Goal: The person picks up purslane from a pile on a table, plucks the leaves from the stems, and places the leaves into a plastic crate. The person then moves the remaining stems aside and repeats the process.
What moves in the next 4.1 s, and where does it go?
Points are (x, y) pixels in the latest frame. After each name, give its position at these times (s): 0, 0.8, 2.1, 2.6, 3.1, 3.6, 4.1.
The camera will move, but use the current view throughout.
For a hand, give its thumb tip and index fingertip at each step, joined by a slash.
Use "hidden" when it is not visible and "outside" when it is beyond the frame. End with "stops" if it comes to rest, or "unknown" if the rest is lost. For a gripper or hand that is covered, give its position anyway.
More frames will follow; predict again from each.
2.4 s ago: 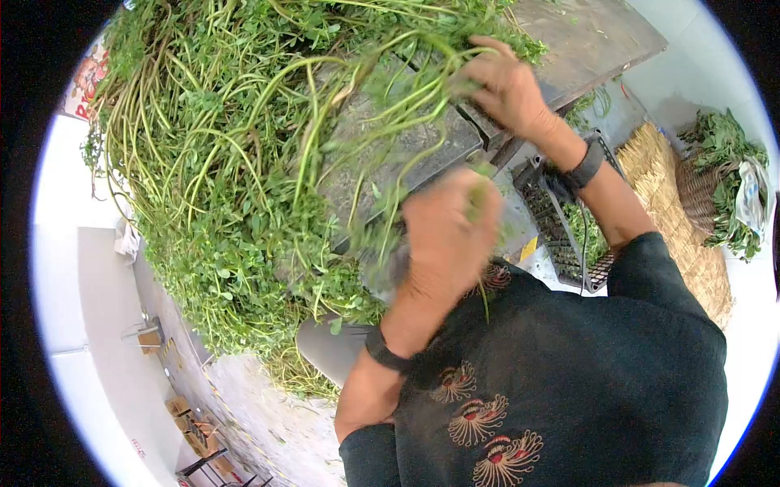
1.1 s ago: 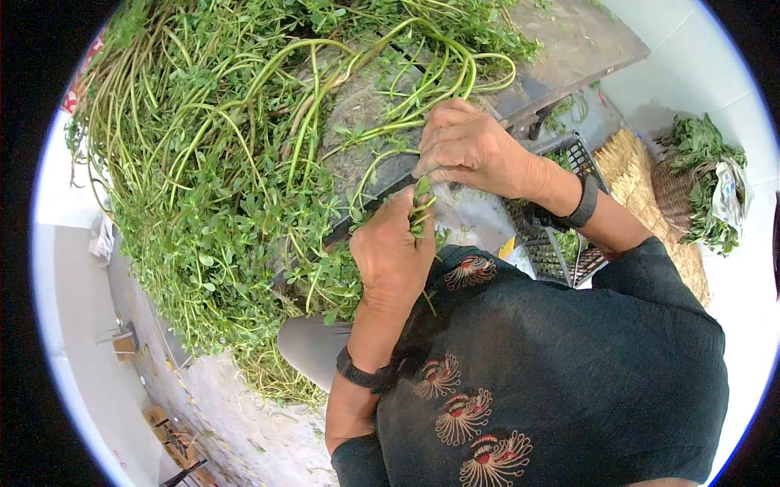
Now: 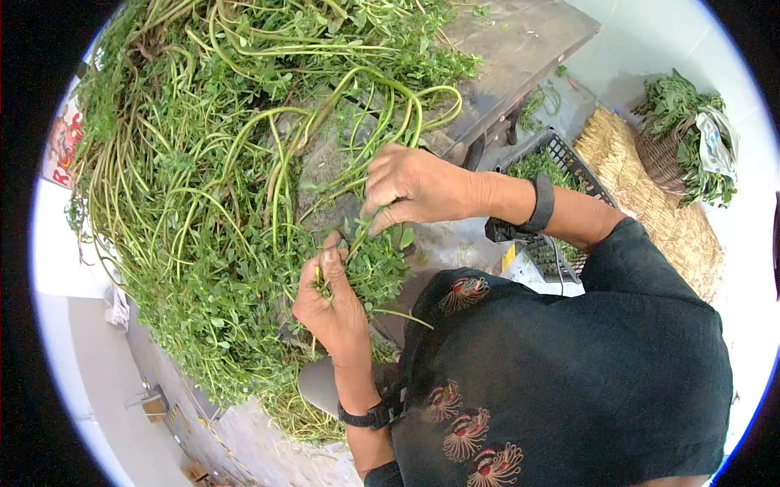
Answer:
long branching purslane stem: (378, 122) (380, 140) (379, 141) (379, 141) (379, 141) (379, 141) (389, 157)
bunch of plucked purslane leaves: (369, 265) (402, 281) (449, 294) (452, 260) (551, 186) hidden hidden
left hand: (329, 250)/(334, 243) (362, 257)/(372, 259) (394, 259)/(401, 251) (418, 254)/(415, 228) (327, 292)/(371, 264) (336, 295)/(376, 268) (410, 308)/(410, 298)
right hand: (379, 231)/(372, 214) (386, 240)/(384, 227) (446, 322)/(396, 267) (449, 279)/(426, 258) (551, 188)/(555, 168) (411, 266)/(413, 282) (416, 290)/(413, 283)

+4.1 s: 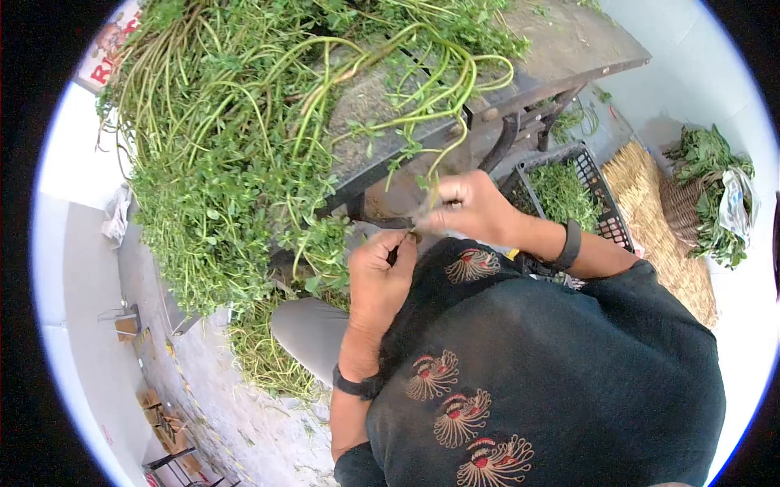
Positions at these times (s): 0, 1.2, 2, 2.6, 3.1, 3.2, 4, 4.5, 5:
long branching purslane stem: (427, 103) (390, 62) (414, 73) (419, 83) (418, 75) (418, 77) (411, 79) (402, 69) (389, 46)
bunch of plucked purslane leaves: hidden hidden hidden (347, 173) (380, 168) (378, 173) (362, 214) (349, 208) (336, 202)
left hand: (411, 243)/(412, 235) (375, 173)/(362, 157) (383, 121)/(373, 102) (318, 132)/(337, 138) (373, 117)/(372, 102) (389, 126)/(389, 112) (361, 174)/(363, 201) (353, 169)/(365, 194) (308, 161)/(317, 182)
right hand: (422, 223)/(421, 218) (407, 63)/(403, 67) (397, 123)/(391, 112) (417, 115)/(421, 110) (403, 121)/(400, 113) (401, 122)/(400, 114) (418, 109)/(416, 102) (392, 150)/(383, 136) (411, 109)/(393, 101)

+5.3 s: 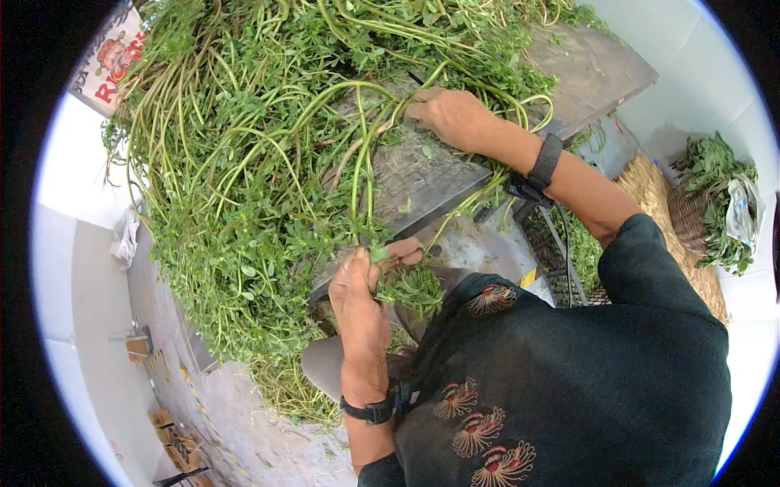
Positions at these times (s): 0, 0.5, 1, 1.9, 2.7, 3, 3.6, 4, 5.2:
long branching purslane stem: (408, 110) (373, 150) (363, 202) (344, 173) (282, 233) (270, 252) (268, 294) (260, 276) (363, 152)
bunch of plucked purslane leaves: (388, 278) (392, 319) (387, 373) (319, 336) (306, 325) (317, 344) (322, 342) (329, 354) (317, 353)
left hand: (355, 242)/(384, 257) (374, 287)/(401, 278) (382, 344)/(387, 337) (286, 306)/(295, 304) (317, 312)/(295, 287) (316, 330)/(329, 322) (314, 336)/(323, 331) (284, 336)/(313, 341) (300, 341)/(306, 347)
right hand: (425, 127)/(414, 120) (426, 276)/(431, 265) (363, 222)/(351, 215) (302, 240)/(308, 228) (284, 288)/(298, 293) (282, 295)/(301, 304) (280, 333)/(284, 339) (295, 301)/(283, 295) (383, 121)/(378, 119)

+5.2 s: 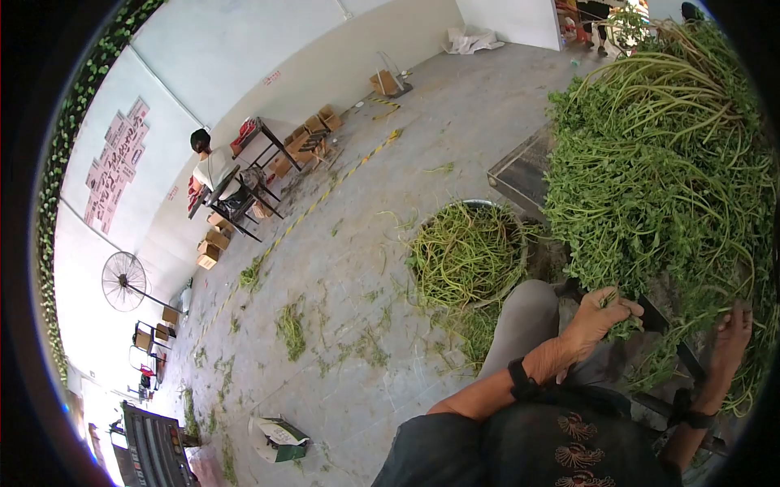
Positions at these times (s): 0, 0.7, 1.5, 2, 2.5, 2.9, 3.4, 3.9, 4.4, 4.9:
long branching purslane stem: (719, 298) (730, 309) (734, 315) (731, 306) stops
bunch of plucked purslane leaves: (622, 323) (641, 319) (683, 337) (680, 363) (683, 369) (677, 365) (681, 361) (679, 361) (679, 344) (679, 365)
left hand: (628, 305)/(624, 311) (662, 292)/(656, 290) (704, 325)/(705, 329) (707, 331)/(706, 333) (707, 345)/(705, 350) (703, 342)/(703, 349) (703, 333)/(703, 346) (701, 343)/(690, 359) (696, 322)/(690, 334) (684, 358)/(696, 349)
right hand: (738, 306)/(736, 300) (723, 308)/(709, 303) (720, 324)/(712, 313) (722, 328)/(707, 331) (724, 336)/(712, 326) (727, 315)/(713, 320) (728, 311)/(717, 313) (729, 313)/(721, 308) (715, 315)/(706, 314) (721, 312)/(709, 314)

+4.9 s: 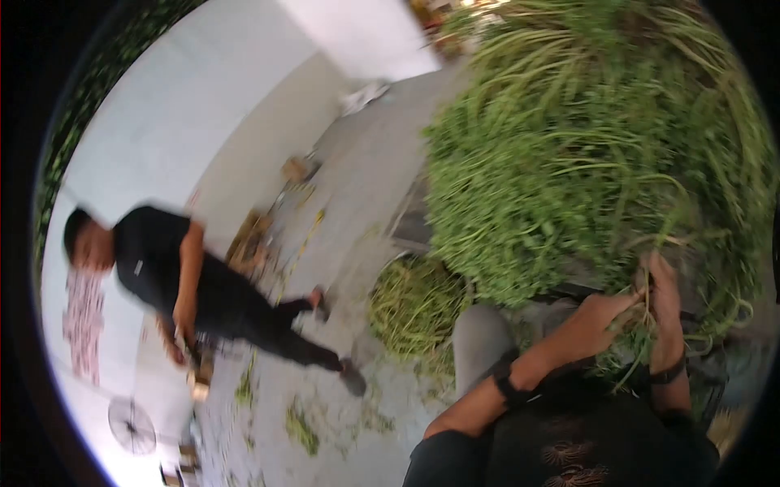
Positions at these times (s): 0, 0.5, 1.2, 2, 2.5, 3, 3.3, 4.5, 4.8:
bunch of plucked purslane leaves: (624, 329) (612, 317) (605, 317) (605, 331) (608, 342) (581, 325) (542, 316) (558, 324) (564, 321)
left hand: (626, 320)/(636, 305) (619, 293)/(629, 299) (615, 307)/(619, 301) (618, 304)/(627, 299) (612, 325)/(615, 320) (579, 302)/(584, 304) (524, 269)/(534, 276) (557, 296)/(563, 287) (573, 303)/(580, 297)
right hand: (655, 251)/(641, 261) (641, 255)/(629, 268) (625, 275)/(613, 283) (636, 265)/(622, 271) (639, 270)/(624, 271) (641, 271)/(627, 275) (665, 270)/(653, 286) (658, 270)/(652, 263) (662, 259)/(647, 267)

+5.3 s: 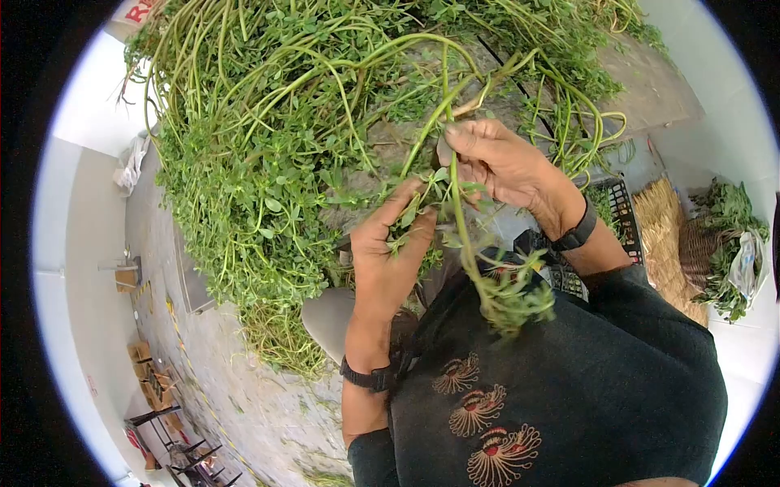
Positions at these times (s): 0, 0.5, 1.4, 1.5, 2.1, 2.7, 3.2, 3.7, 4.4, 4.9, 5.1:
long branching purslane stem: (448, 110) (446, 108) (446, 105) (444, 105) (452, 99) (446, 101) (436, 109) (443, 104) (437, 99) (433, 110) (424, 110)
bunch of plucked purslane leaves: (408, 231) (420, 252) (432, 241) (434, 246) (426, 268) (441, 269) (444, 252) (437, 271) (454, 286) (423, 291) (411, 280)
left hand: (427, 219)/(419, 186) (423, 196)/(443, 187) (441, 199)/(442, 186) (439, 204)/(439, 195) (401, 226)/(440, 204) (447, 224)/(454, 221) (449, 245)/(454, 219) (437, 240)/(440, 210) (456, 247)/(464, 242) (400, 251)/(417, 238) (375, 233)/(387, 229)
right hand: (445, 132)/(443, 162) (437, 154)/(433, 169) (440, 144)/(427, 165) (442, 133)/(431, 154) (455, 116)/(432, 134) (435, 166)/(419, 182) (430, 171)/(415, 191) (426, 159)/(409, 175) (426, 149)/(411, 171) (428, 153)/(403, 166) (421, 236)/(398, 196)

